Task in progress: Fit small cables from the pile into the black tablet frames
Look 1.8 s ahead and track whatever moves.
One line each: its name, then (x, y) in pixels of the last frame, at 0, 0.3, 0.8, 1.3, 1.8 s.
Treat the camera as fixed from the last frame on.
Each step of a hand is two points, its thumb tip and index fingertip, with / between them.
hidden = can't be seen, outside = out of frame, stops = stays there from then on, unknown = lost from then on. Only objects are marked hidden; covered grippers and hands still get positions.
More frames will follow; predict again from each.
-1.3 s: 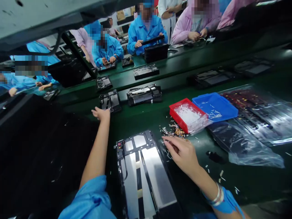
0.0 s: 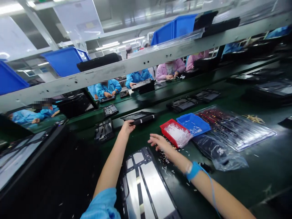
black tablet frame with silver panel: hidden (131, 120) (123, 123) (119, 150) (128, 148)
right hand: (148, 136)/(148, 136) (133, 119)/(132, 120) (136, 147)/(137, 131) (137, 164)/(135, 151) (138, 163)/(141, 155)

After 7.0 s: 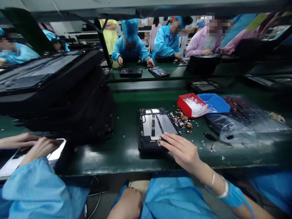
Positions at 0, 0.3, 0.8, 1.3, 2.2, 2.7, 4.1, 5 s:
black tablet frame with silver panel: (157, 128) (163, 136) (158, 138) (155, 132) stops
left hand: (145, 218)/(149, 199) (142, 124)/(146, 124) (147, 108)/(147, 111) (186, 147)/(182, 147) (190, 147)/(193, 145) (191, 154)/(190, 145) (191, 162)/(189, 150) (191, 147)/(192, 145)
right hand: (171, 146)/(160, 143) (184, 159)/(184, 144) (176, 159)/(179, 142) (188, 127)/(189, 129) (198, 144)/(192, 144) (207, 131)/(204, 133) (195, 147)/(194, 146) (198, 147)/(195, 147)

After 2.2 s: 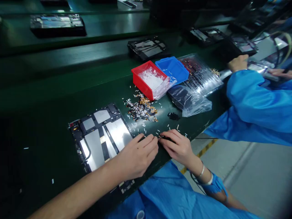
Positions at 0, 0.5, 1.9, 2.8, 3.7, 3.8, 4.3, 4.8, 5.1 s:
small black flex cable: hidden hidden hidden hidden (147, 148) (149, 146) (150, 150) stops
left hand: (155, 156)/(159, 146) (158, 160)/(155, 142) (159, 171)/(155, 148) (156, 155)/(158, 145) (142, 137)/(149, 135) (142, 137)/(149, 134) (143, 137)/(149, 136) (145, 141)/(150, 138) (146, 143)/(151, 141)
right hand: (164, 142)/(157, 142) (170, 116)/(167, 118) (161, 143)/(160, 144) (164, 147)/(161, 147) (155, 148)/(154, 152) (156, 147)/(155, 150) (158, 153)/(158, 156) (161, 148)/(163, 154) (156, 151)/(157, 153)

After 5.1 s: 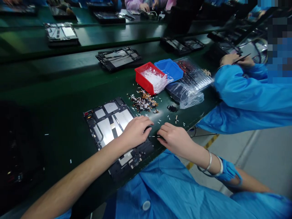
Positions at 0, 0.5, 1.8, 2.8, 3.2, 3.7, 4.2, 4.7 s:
black tablet frame with silver panel: (119, 58) (119, 58) (119, 58) (102, 59) (100, 59) (103, 72) (107, 92) (114, 126)
small black flex cable: (155, 136) (154, 118) (142, 110) (144, 89) (144, 89) (145, 90) (150, 87) (159, 82)
left hand: (150, 127)/(154, 127) (155, 119)/(154, 120) (142, 112)/(147, 113) (94, 78)/(79, 66) (90, 69)/(79, 68) unknown
right hand: (159, 136)/(160, 137) (156, 120)/(157, 124) (144, 110)/(142, 112) (149, 90)/(143, 90) (150, 91)/(144, 90) (152, 91)/(145, 93) (155, 87)/(148, 90) (160, 81)/(160, 82)

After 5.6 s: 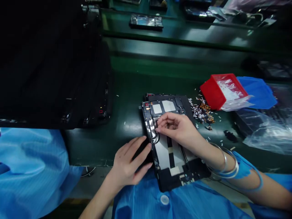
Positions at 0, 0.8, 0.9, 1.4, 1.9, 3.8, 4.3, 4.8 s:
black tablet frame with silver panel: (172, 143) (172, 143) (172, 143) (172, 143) (172, 143) hidden (194, 52) (194, 52)
small black flex cable: (156, 128) (155, 123) (156, 123) (154, 122) (155, 118) hidden hidden hidden
small black flex cable: hidden hidden hidden hidden hidden (212, 120) (224, 143) (214, 139)
left hand: (148, 161)/(151, 147) (152, 159)/(153, 144) (155, 163)/(156, 143) (161, 165)/(158, 143) (161, 162)/(159, 143) unknown
right hand: (155, 130)/(158, 126) (156, 123)/(159, 127) (156, 122)/(159, 126) (157, 122)/(157, 124) (156, 120)/(156, 118) (216, 121)/(211, 124) (229, 146)/(222, 144) (237, 134)/(229, 133)

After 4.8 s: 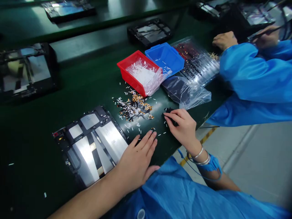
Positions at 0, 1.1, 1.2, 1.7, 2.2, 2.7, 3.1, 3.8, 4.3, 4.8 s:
small black flex cable: (154, 131) (150, 152) (150, 153) (148, 144) (151, 131) (151, 130) hidden hidden hidden hidden
left hand: (161, 166)/(157, 141) (151, 146)/(154, 160) (153, 148)/(152, 161) (150, 144)/(152, 150) (155, 155)/(154, 140) (156, 156)/(154, 139) (155, 156)/(154, 138) (155, 156)/(154, 139) (153, 151)/(154, 137) (154, 150)/(152, 130)
right hand: (167, 114)/(163, 115) (151, 152)/(151, 153) (151, 154)/(150, 155) (149, 146)/(148, 147) (153, 128)/(151, 129) (154, 129)/(151, 129) (157, 134)/(149, 128) (158, 131)/(152, 129) (158, 128)/(153, 121) (168, 123)/(162, 120)

